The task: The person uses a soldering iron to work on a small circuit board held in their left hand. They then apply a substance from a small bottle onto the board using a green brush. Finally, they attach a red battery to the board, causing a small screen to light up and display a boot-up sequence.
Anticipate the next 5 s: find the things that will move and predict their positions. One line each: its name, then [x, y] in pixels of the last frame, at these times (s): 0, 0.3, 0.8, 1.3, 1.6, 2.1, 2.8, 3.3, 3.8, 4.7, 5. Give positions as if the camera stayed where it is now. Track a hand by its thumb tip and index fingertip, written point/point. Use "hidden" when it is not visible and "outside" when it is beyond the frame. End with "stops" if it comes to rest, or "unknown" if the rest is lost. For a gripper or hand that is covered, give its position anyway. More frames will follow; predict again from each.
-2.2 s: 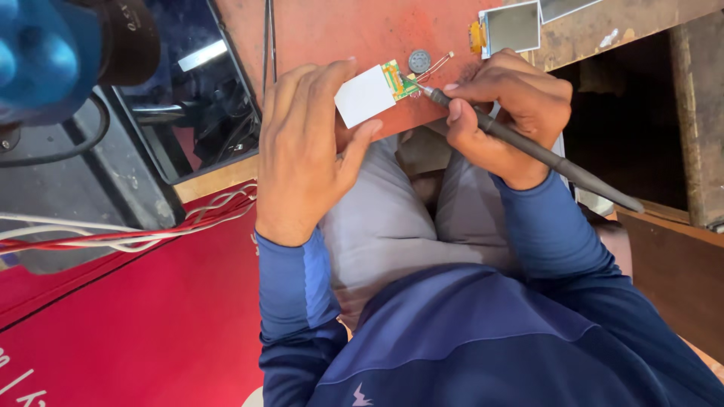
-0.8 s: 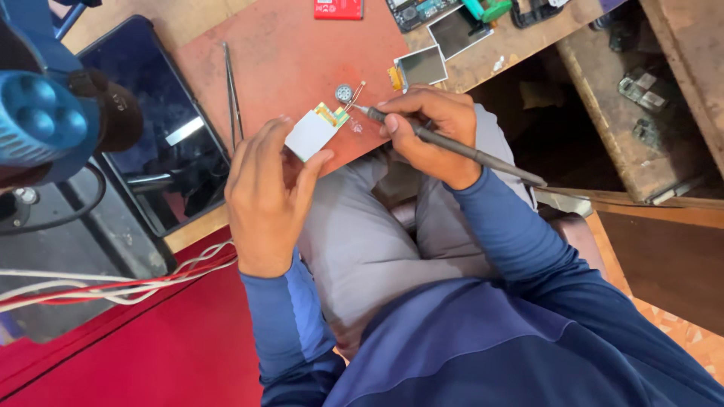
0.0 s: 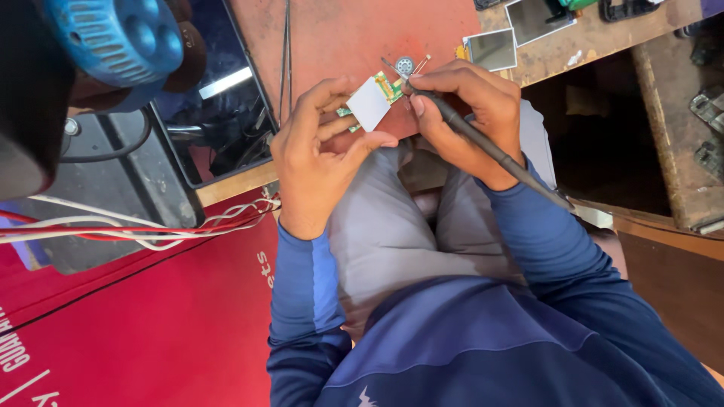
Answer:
grey soldering iron: [481, 139] [483, 141] [481, 144] [504, 146] [517, 149] [516, 141] [516, 139] [519, 138] [516, 140] stops
small circuit board with attached screen: [371, 102] [371, 99] [370, 102] [371, 109] [376, 108] [386, 104] [389, 102] stops
left hand: [391, 133]/[342, 81] [374, 111]/[348, 85] [391, 117]/[350, 76] [381, 124]/[355, 74] [387, 121]/[364, 70] [396, 120]/[373, 69] [396, 118]/[375, 66] [398, 116]/[379, 64] stops
right hand: [418, 97]/[420, 79] [419, 98]/[420, 77] [420, 105]/[424, 91] [435, 112]/[436, 100] [437, 119]/[440, 105] [436, 113]/[439, 100] stops

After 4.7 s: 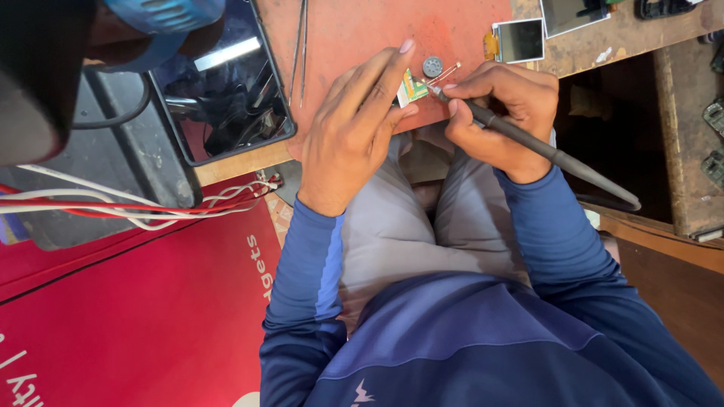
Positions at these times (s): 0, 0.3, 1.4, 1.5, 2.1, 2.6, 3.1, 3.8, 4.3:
grey soldering iron: [532, 144] [531, 145] [530, 147] [530, 146] [527, 148] [528, 153] stops
right hand: [451, 102]/[458, 92] [450, 104]/[456, 95] [446, 105]/[455, 100] [448, 106]/[457, 100] [446, 110]/[454, 98] [449, 112]/[456, 102] [445, 111]/[455, 104] stops

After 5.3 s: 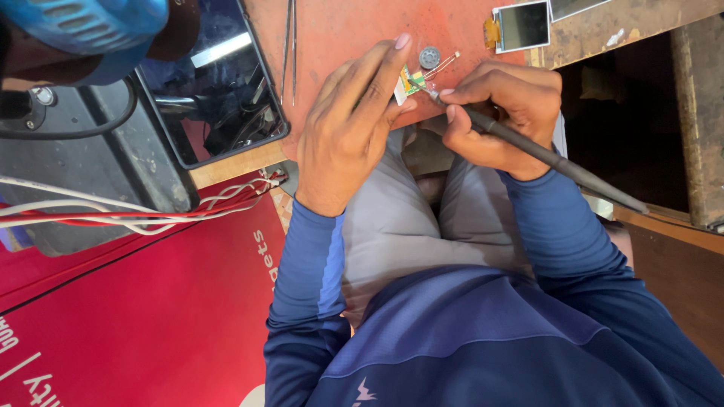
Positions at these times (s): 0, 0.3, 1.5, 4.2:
grey soldering iron: [535, 150] [535, 151] [545, 134] hidden
small circuit board with attached screen: [406, 85] [406, 85] [388, 90] [383, 81]
left hand: [405, 104]/[397, 46] [403, 103]/[398, 46] [396, 106]/[377, 47] [390, 97]/[386, 66]
right hand: [449, 107]/[457, 97] [450, 107]/[458, 96] [481, 86]/[484, 84] unknown

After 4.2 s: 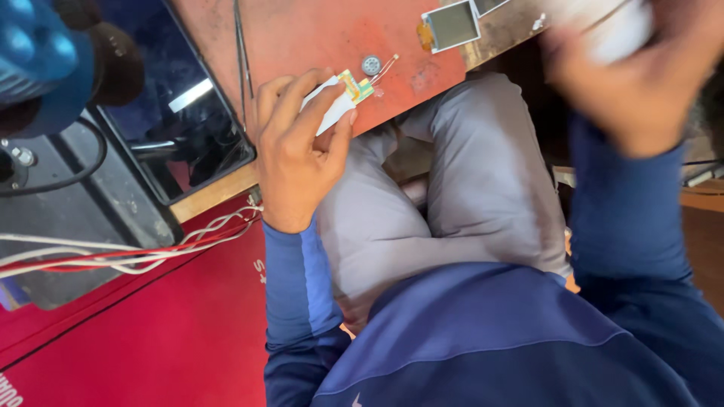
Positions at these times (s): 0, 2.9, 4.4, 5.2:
green brush: hidden [483, 24] [396, 126] [389, 105]
left hand: [349, 113]/[339, 86] [353, 113]/[328, 60] [351, 118]/[323, 62] [355, 127]/[308, 70]

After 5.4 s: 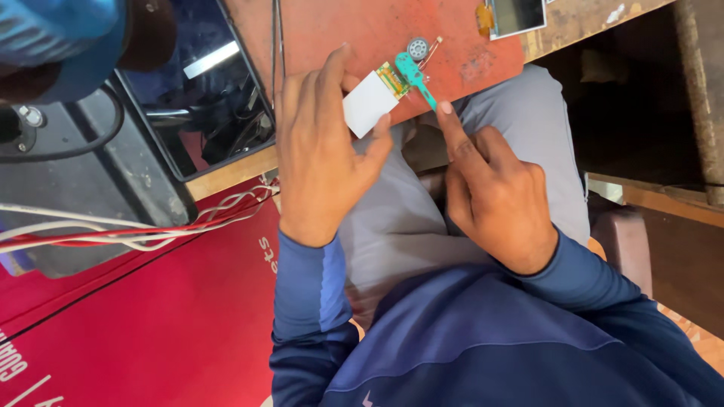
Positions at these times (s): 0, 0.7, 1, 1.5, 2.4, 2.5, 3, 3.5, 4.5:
green brush: [428, 96] [423, 99] [424, 101] [422, 94] [446, 113] [424, 95] [437, 113] [419, 100] [425, 103]
left hand: [383, 118]/[343, 53] [387, 120]/[349, 59] [392, 110]/[358, 57] [392, 108]/[353, 57] stops
right hand: [460, 161]/[443, 106] [463, 158]/[441, 106] [466, 157]/[440, 102] [466, 156]/[441, 100] [484, 169]/[456, 109] [474, 165]/[445, 105] [477, 176]/[451, 113] [472, 172]/[440, 109] [480, 172]/[445, 112]

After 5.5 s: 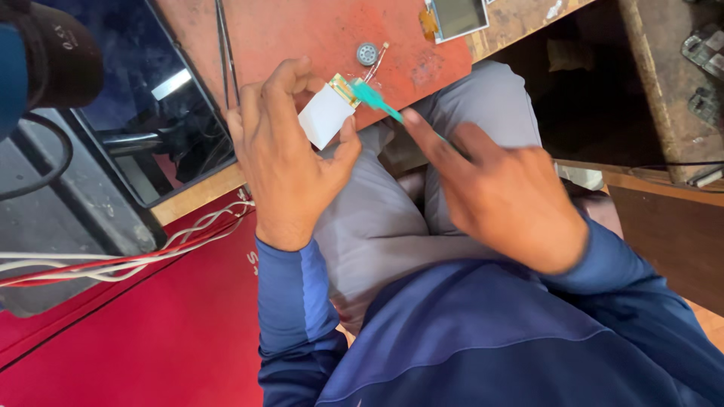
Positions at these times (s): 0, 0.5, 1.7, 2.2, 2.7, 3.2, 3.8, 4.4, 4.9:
small circuit board with attached screen: [328, 112] [330, 111] [330, 111] [327, 109] [356, 84] [333, 83] [346, 103] [396, 128] [406, 132]
red battery: hidden hidden hidden hidden hidden [488, 48] [412, 110] [421, 134] hidden
left hand: [348, 118]/[302, 71] [347, 118]/[304, 68] [345, 124]/[295, 72] [334, 130]/[282, 73] [378, 97]/[341, 59] [338, 117]/[331, 80] [318, 116]/[337, 79] [368, 147]/[389, 105] [380, 155]/[393, 101]
right hand: [451, 172]/[409, 112] [451, 176]/[406, 114] [543, 111]/[525, 70] outside outside [508, 39]/[485, 23] [424, 125]/[421, 73] [438, 131]/[435, 90] [463, 161]/[446, 154]

